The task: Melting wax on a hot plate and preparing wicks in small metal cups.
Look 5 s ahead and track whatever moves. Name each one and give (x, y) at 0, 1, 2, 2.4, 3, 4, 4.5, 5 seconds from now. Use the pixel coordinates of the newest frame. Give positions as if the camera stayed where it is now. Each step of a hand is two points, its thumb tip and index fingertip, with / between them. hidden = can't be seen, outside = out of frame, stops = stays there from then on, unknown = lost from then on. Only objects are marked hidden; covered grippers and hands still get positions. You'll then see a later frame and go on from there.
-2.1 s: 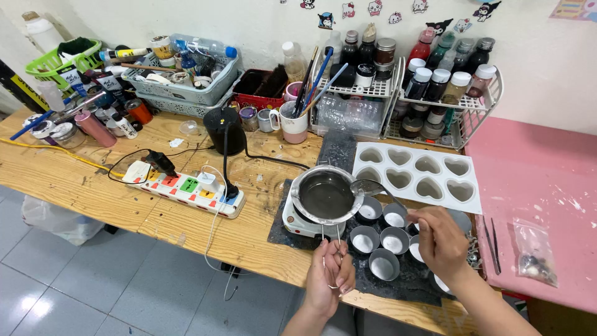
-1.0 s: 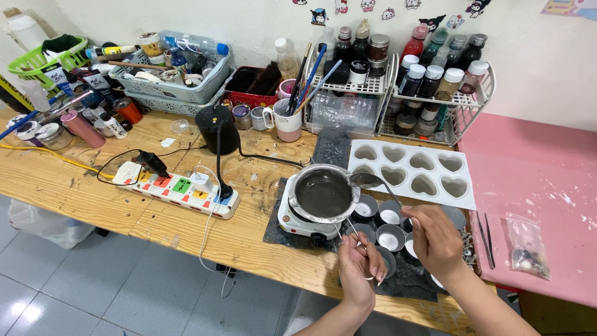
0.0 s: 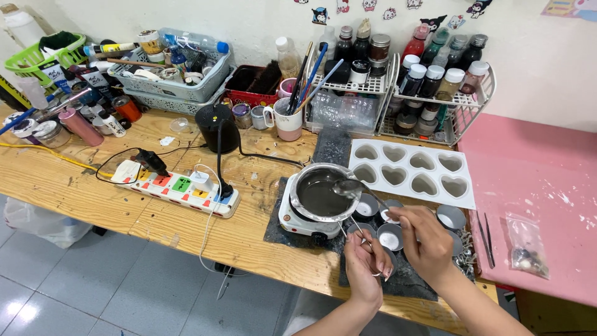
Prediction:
metal spoon: (371, 196) (364, 184) (360, 200) (352, 201) (355, 196) (311, 182) (312, 177) (324, 179)
left hand: (347, 234)/(372, 241) (349, 233)/(373, 241) (348, 234)/(373, 240) (351, 235)/(374, 241) (347, 237)/(369, 244) (317, 239)/(334, 252) stops
right hand: (400, 215)/(396, 208) (389, 200)/(381, 185) (388, 217)/(384, 207) (379, 218)/(364, 204) (364, 184)/(360, 185) (307, 174)/(310, 169) (312, 169)/(314, 163) (320, 161)/(327, 161)

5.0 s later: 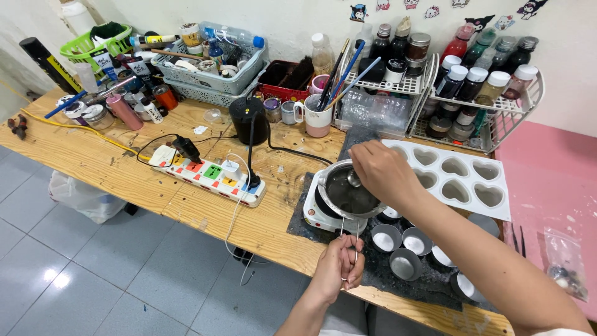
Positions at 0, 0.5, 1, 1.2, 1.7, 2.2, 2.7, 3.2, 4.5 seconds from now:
metal spoon: (354, 175) (358, 172) (336, 186) (339, 196) (374, 180) (369, 178) (374, 180) (379, 195) (403, 170)
left hand: (342, 235)/(358, 250) (309, 225)/(322, 220) (289, 197)/(303, 197) (289, 196)/(303, 195) (299, 217)/(310, 217) (331, 244)/(346, 241) (360, 251)/(364, 242) (370, 252)/(371, 241) (360, 254)/(364, 245)
right hand: (352, 157)/(359, 157) (359, 158)/(364, 158) (341, 182)/(336, 175) (347, 194)/(344, 189) (381, 165)/(376, 171) (380, 187)/(375, 180) (398, 177)/(388, 174) (388, 187)/(379, 188) (433, 175)/(426, 173)

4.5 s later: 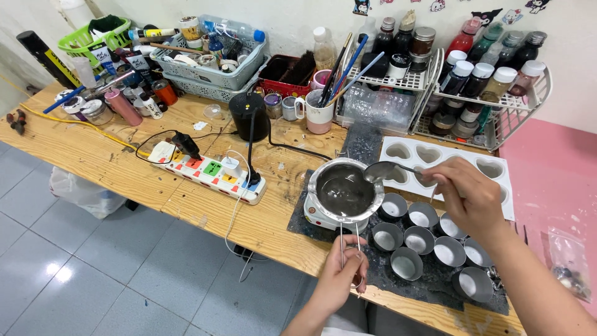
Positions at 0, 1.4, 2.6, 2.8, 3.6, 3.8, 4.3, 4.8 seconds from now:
metal spoon: (403, 169) (389, 184) (368, 179) (368, 175) (368, 174) (372, 186) (368, 170) (380, 180)
left hand: (359, 253)/(363, 244) (370, 247)/(372, 238) (358, 246)/(367, 238) (356, 245)/(366, 238) (354, 245)/(366, 239) (359, 246)/(367, 239) (335, 238)/(359, 241) (327, 233)/(348, 245)
right hand: (434, 174)/(427, 172) (414, 199)/(411, 193) (399, 190)/(375, 181) (397, 193)/(377, 179) (381, 175)/(377, 167) (382, 172)/(376, 178) (391, 181)/(378, 172) (405, 191)/(392, 177)

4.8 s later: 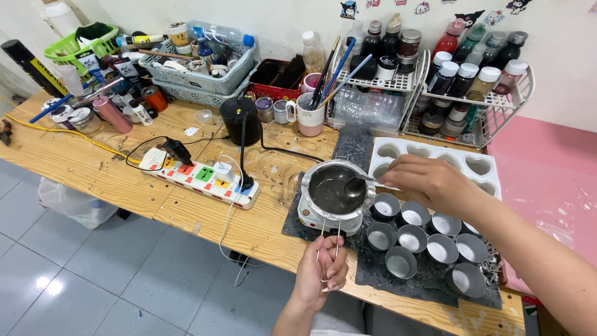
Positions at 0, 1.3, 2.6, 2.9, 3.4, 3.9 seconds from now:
metal spoon: (370, 181) (399, 171) (346, 182) (340, 183) stops
left hand: (320, 236)/(341, 247) (321, 237)/(342, 246) (346, 240)/(368, 244) (347, 239)/(375, 241) (345, 239)/(374, 245) (344, 240)/(372, 245)
right hand: (395, 192)/(382, 178) (446, 182)/(434, 179) (344, 172)/(351, 174) (338, 166)/(346, 167) (331, 162)/(336, 161) (337, 163)/(342, 162)

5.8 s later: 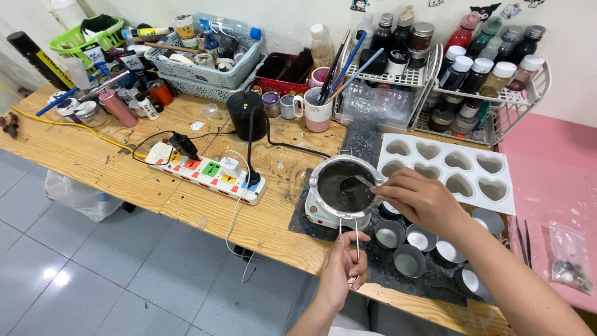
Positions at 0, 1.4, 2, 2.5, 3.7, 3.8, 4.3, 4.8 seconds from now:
small steel melting pot with wire handle: (346, 188) (454, 201) (456, 202) (439, 195) (445, 200) (445, 200) (433, 197) (428, 195)
metal spoon: (366, 184) (494, 213) (500, 212) (518, 216) (487, 208) (481, 210) (516, 212) (516, 219)
left hand: (338, 234)/(367, 241) (433, 248)/(454, 269) (440, 249)/(457, 268) (425, 242)/(444, 259) (430, 248)/(448, 264) (429, 248)/(448, 264) (421, 244)/(442, 259) (417, 241)/(436, 257)
right hand: (385, 199)/(375, 189) (523, 211)/(514, 211) (540, 199)/(527, 202) (573, 207)/(556, 210) (507, 204)/(503, 204) (516, 200)/(508, 205) (570, 202)/(553, 205) (531, 218)/(530, 217)

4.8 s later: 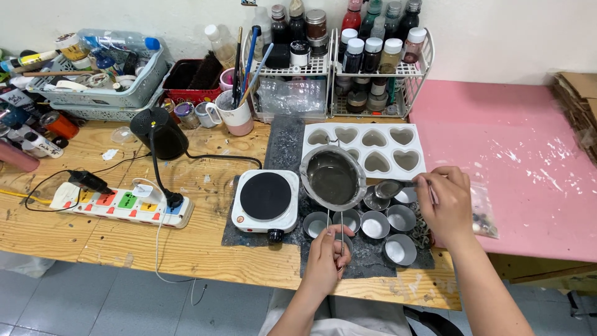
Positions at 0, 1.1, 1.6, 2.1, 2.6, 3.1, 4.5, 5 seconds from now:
small steel melting pot with wire handle: (333, 179) (365, 196) (344, 190) (339, 192) (349, 197) (346, 197) (369, 199) (370, 197)
metal spoon: (407, 185) (403, 199) (427, 205) (411, 208) (382, 198) (405, 199) (400, 200) (414, 199)
left hand: (330, 227)/(351, 236) (351, 248)/(371, 262) (335, 241)/(354, 253) (330, 244)/(350, 254) (337, 251)/(358, 263) (335, 250)/(356, 263) (356, 252)/(376, 265) (357, 251)/(376, 265)
right hand: (417, 181)/(417, 180) (434, 181)/(425, 187) (458, 186)/(449, 192) (430, 207)/(427, 205) (399, 191)/(396, 191) (439, 179)/(430, 184) (419, 189)/(415, 190) (451, 180)/(441, 186)

